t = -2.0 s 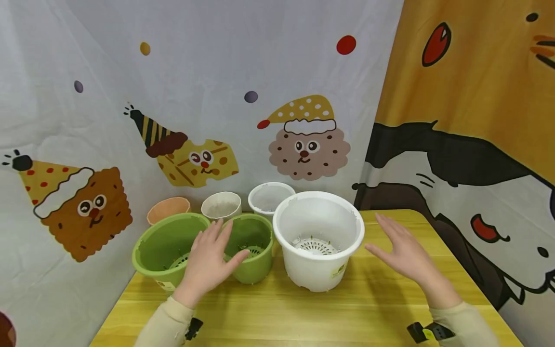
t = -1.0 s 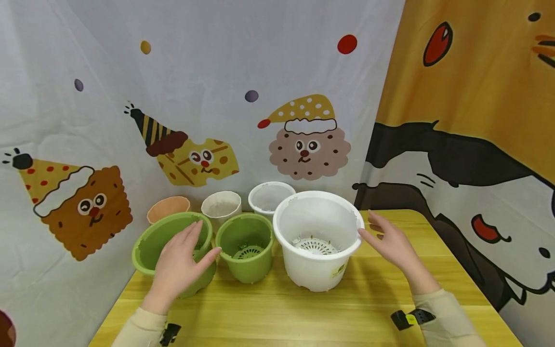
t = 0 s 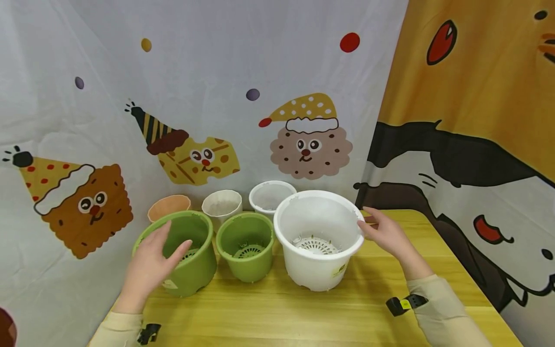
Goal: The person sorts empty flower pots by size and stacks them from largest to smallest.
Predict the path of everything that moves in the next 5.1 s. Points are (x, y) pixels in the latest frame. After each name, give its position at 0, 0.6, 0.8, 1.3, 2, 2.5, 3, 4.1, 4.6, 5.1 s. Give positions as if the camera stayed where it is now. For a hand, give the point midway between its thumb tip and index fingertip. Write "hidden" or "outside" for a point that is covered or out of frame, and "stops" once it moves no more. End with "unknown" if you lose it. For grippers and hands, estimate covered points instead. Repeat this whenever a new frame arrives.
left hand: (179, 232) (162, 230) (155, 231) (141, 235) (134, 237) (134, 240) (136, 243) (138, 247) (136, 249) (133, 252)

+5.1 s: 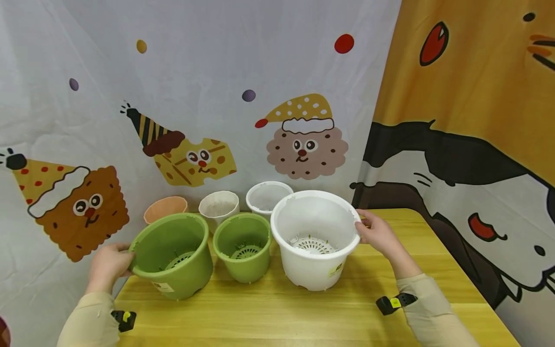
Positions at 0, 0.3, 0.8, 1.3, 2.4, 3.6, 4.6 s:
large green flower pot: (172, 255) (169, 257) (167, 255) (164, 244) (162, 215) (177, 191) (208, 175)
left hand: (129, 254) (126, 253) (122, 252) (115, 243) (112, 214) (125, 190) (157, 168)

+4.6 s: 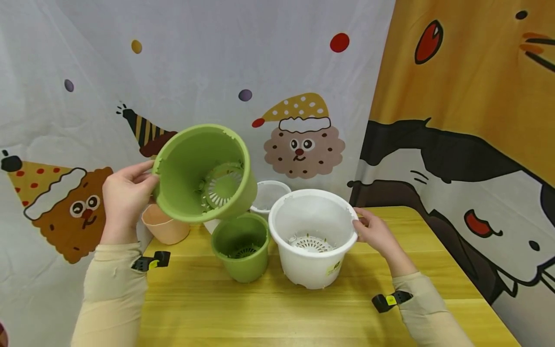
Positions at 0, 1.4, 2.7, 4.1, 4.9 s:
large green flower pot: (205, 174) (260, 168) (299, 189) (310, 209) (312, 215)
left hand: (154, 169) (216, 156) (256, 171) (272, 189) (278, 196)

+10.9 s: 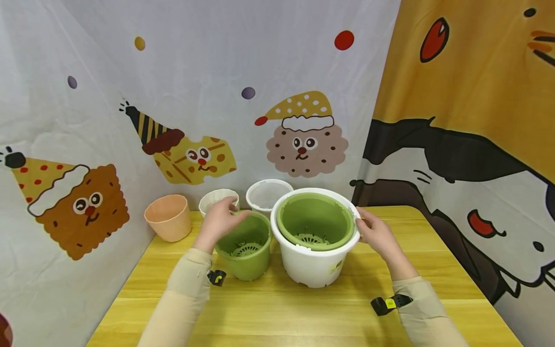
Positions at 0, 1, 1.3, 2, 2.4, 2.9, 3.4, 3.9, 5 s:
left hand: (244, 205) (214, 214) (212, 219) (218, 229) stops

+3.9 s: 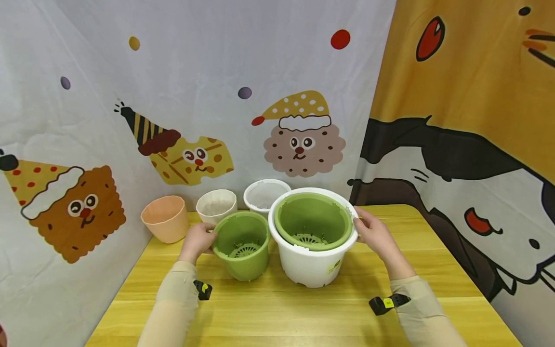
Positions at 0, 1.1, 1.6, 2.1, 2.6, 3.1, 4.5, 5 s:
smaller green flower pot: (240, 245) (240, 245) (236, 240) (233, 233) (230, 224) (230, 216) (229, 188) (231, 182)
left hand: (218, 234) (215, 234) (208, 230) (203, 224) (199, 216) (200, 209) (193, 184) (195, 178)

